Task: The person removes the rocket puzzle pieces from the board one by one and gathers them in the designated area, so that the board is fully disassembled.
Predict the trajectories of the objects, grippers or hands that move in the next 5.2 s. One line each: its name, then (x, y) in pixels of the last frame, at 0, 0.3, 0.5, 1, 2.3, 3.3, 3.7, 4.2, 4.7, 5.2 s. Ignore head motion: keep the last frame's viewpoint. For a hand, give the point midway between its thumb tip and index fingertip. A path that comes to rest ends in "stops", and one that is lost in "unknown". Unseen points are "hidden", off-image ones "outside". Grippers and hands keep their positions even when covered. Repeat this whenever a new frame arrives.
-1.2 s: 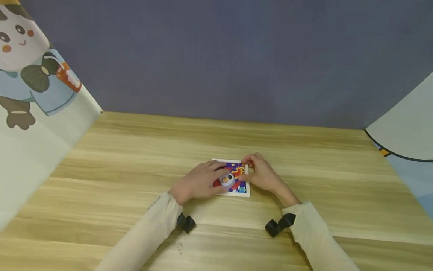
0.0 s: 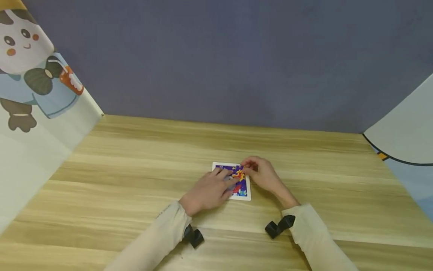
purple puzzle piece with yellow flame: (239, 170) (239, 170) (239, 170) (240, 170) (297, 166) stops
right hand: (244, 169) (244, 168) (245, 169) (246, 166) (304, 162) (301, 162) (288, 163) (267, 169) (248, 174) (242, 178)

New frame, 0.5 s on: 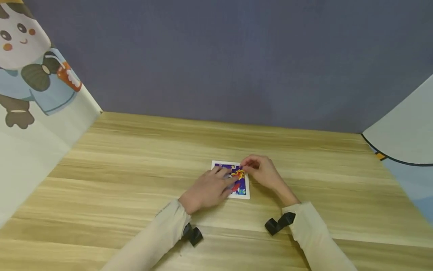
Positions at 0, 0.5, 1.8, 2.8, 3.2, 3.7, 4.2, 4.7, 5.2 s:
purple puzzle piece with yellow flame: (237, 169) (239, 169) (296, 166) stops
right hand: (244, 168) (245, 165) (302, 162) (299, 161) (287, 162) (266, 168) (247, 173) (241, 177) (242, 176)

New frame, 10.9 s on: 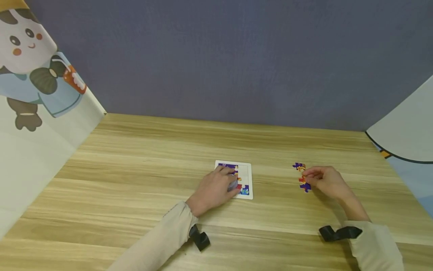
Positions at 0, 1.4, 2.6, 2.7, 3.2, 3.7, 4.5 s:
red and light blue puzzle piece: (244, 190) (244, 190) (244, 190) (243, 190) (243, 189) (243, 189) (254, 192)
right hand: (308, 179) (273, 183) (250, 191) (250, 191) (250, 191) (250, 190) (259, 190)

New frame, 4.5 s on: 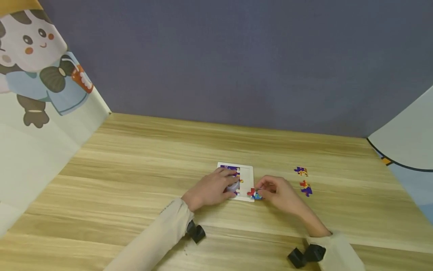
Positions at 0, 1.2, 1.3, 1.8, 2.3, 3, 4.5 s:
red and light blue puzzle piece: (255, 194) (288, 201) (290, 201) (306, 194) (312, 194) (306, 220) hidden
left hand: (240, 188) (242, 187) (242, 186) (245, 181) (246, 181) (236, 198) (234, 185)
right hand: (260, 192) (293, 198) (296, 198) (312, 191) (318, 192) (314, 216) (258, 180)

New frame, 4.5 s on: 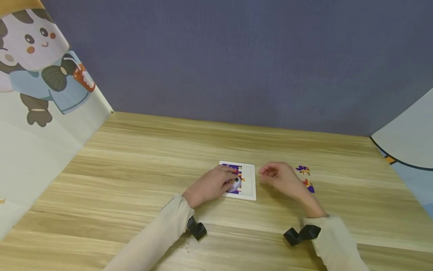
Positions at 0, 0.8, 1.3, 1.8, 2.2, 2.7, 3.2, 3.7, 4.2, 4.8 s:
left hand: (238, 182) (236, 181) (236, 182) (236, 182) (233, 185) (231, 187) (231, 186) (230, 186) (231, 186) (235, 186)
right hand: (263, 177) (244, 169) (245, 172) (244, 172) (244, 171) (244, 169) stops

